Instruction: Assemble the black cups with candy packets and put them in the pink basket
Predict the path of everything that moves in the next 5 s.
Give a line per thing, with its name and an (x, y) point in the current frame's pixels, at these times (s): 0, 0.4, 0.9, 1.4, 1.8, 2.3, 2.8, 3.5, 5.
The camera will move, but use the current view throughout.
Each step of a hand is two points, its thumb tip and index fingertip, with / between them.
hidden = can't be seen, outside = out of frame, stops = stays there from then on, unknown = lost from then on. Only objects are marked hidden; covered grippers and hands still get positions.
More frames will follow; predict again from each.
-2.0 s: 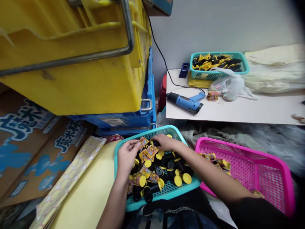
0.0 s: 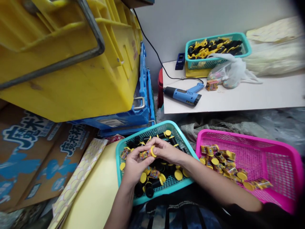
black cup with yellow lid: (149, 153) (143, 152) (147, 155) (212, 145) hidden hidden hidden hidden hidden
orange printed candy packet: (144, 155) (141, 155) (144, 156) (211, 147) hidden hidden hidden hidden hidden
wrapped cup with yellow lid: (154, 174) (154, 174) (154, 174) (154, 174) (152, 173) (149, 173) (189, 165) hidden hidden
wrapped cups with yellow lids: (140, 177) (140, 177) (140, 177) (140, 177) (140, 174) (132, 179) (155, 167) hidden hidden
left hand: (153, 157)/(149, 148) (137, 147)/(145, 146) (149, 154)/(150, 148) (144, 166)/(143, 149) (141, 181)/(144, 171) (131, 184)/(132, 174) (167, 178)/(163, 162) (132, 170)/(131, 162) (178, 155)/(177, 150)
right hand: (153, 150)/(149, 148) (157, 142)/(146, 139) (148, 163)/(144, 148) (207, 150)/(205, 138) (145, 183)/(141, 163) (151, 177)/(148, 169) (186, 169)/(184, 158) (151, 178)/(151, 169) unknown

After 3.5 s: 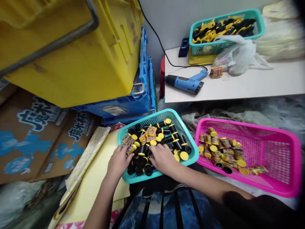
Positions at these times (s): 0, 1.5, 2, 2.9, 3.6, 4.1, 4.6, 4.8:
orange printed candy packet: hidden hidden hidden (152, 168) (137, 159) (137, 146) (142, 146) (139, 148)
black cup with yellow lid: hidden hidden hidden hidden hidden hidden (155, 145) (148, 150)
left hand: (132, 152)/(131, 146) (174, 136)/(174, 133) (142, 141)/(146, 141) (145, 163)/(142, 151) (135, 159)/(132, 145) (137, 145)/(136, 140) (137, 149)/(137, 147) (136, 150)/(137, 148)

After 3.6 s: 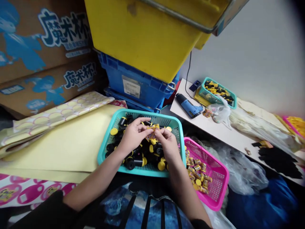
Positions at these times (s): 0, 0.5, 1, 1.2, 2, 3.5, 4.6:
orange printed candy packet: (152, 132) (148, 125) (158, 125) (156, 125) (158, 128) hidden hidden
black cup with yellow lid: hidden hidden (171, 129) (169, 128) (162, 128) hidden hidden
left hand: (154, 130)/(151, 120) (150, 124)/(149, 120) (155, 125)/(153, 125) (155, 125)/(154, 124) (161, 133)/(160, 125) (146, 127)/(148, 127) (152, 123)/(151, 123)
right hand: (156, 129)/(156, 137) (151, 144)/(153, 139) (169, 134)/(170, 127) (171, 132)/(169, 125) (168, 130)/(163, 123) (151, 133)/(148, 133) (153, 150)/(151, 143)

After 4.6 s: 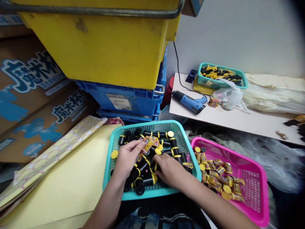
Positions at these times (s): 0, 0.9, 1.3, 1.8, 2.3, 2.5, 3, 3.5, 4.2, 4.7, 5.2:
orange printed candy packet: (144, 146) (151, 149) (152, 149) (153, 155) (155, 157) (155, 160) (156, 161) (202, 152) hidden hidden hidden
black cup with yellow lid: hidden (161, 148) (161, 147) (160, 153) (161, 157) (161, 159) (161, 163) (200, 150) hidden hidden hidden
orange printed candy packet: hidden hidden hidden hidden hidden hidden hidden hidden (139, 151) (147, 141) (147, 145)
left hand: (145, 142)/(145, 140) (150, 146)/(152, 143) (151, 147)/(153, 142) (160, 159)/(160, 149) (164, 163)/(163, 152) (166, 166)/(164, 154) (166, 169)/(159, 141) (154, 150)/(153, 140) (141, 147)/(138, 138) (149, 148)/(143, 139) (143, 142)/(139, 134)
right hand: (157, 170)/(154, 161) (165, 149)/(162, 141) (164, 146)/(160, 142) (167, 144)/(155, 140) (168, 150)/(151, 144) (170, 155)/(148, 147) (170, 170)/(164, 153) (193, 158)/(194, 147) (154, 146)/(153, 143) (152, 144)/(152, 150) (153, 139)/(152, 148)

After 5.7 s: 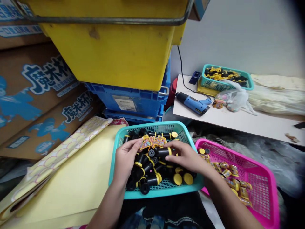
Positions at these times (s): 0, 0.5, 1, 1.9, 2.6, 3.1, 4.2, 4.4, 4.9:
orange printed candy packet: (145, 143) (150, 148) (148, 149) (146, 155) (155, 157) (156, 157) (174, 159) (184, 149) (212, 131)
black cup with yellow lid: (164, 153) (165, 149) (161, 146) (159, 153) (161, 156) (161, 157) (180, 160) (187, 150) (216, 133)
left hand: (142, 140)/(142, 139) (145, 144)/(147, 143) (155, 150)/(154, 143) (158, 159)/(154, 148) (166, 164)/(163, 152) (165, 162)/(163, 152) (189, 171)/(185, 155) (198, 157)/(191, 146) (206, 131)/(196, 119)
right hand: (165, 158)/(162, 148) (170, 149)/(164, 142) (163, 151)/(162, 139) (162, 162)/(165, 149) (169, 149)/(153, 144) (168, 152)/(157, 147) (193, 160)/(171, 146) (197, 148)/(179, 138) (226, 141)/(222, 128)

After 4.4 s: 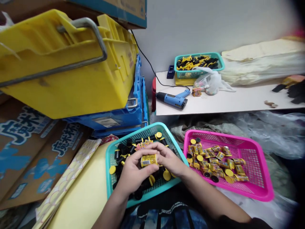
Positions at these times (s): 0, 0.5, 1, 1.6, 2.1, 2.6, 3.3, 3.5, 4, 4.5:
orange printed candy packet: (148, 161) (174, 134) hidden hidden hidden hidden hidden hidden hidden hidden
black cup with yellow lid: (151, 160) (178, 134) hidden hidden hidden hidden hidden hidden hidden hidden
orange printed candy packet: hidden hidden hidden (141, 145) (139, 142) (136, 141) (135, 142) (134, 145) (137, 145) (138, 147)
left hand: (158, 166)/(156, 155) (167, 136)/(163, 124) (150, 184)/(155, 186) (134, 147)/(136, 148) (142, 142)/(138, 138) (136, 140)/(130, 134) (133, 139)/(134, 139) (131, 143)/(133, 143) (135, 145)/(137, 143) (144, 148)/(143, 141)
right hand: (156, 158)/(147, 149) (184, 141)/(181, 129) (208, 137)/(204, 132) (149, 147)/(150, 148) (145, 146)/(147, 147) (143, 134)/(142, 140) (150, 161)/(150, 162) (148, 158)/(148, 155) (148, 138)/(148, 134) (147, 146)/(145, 140)

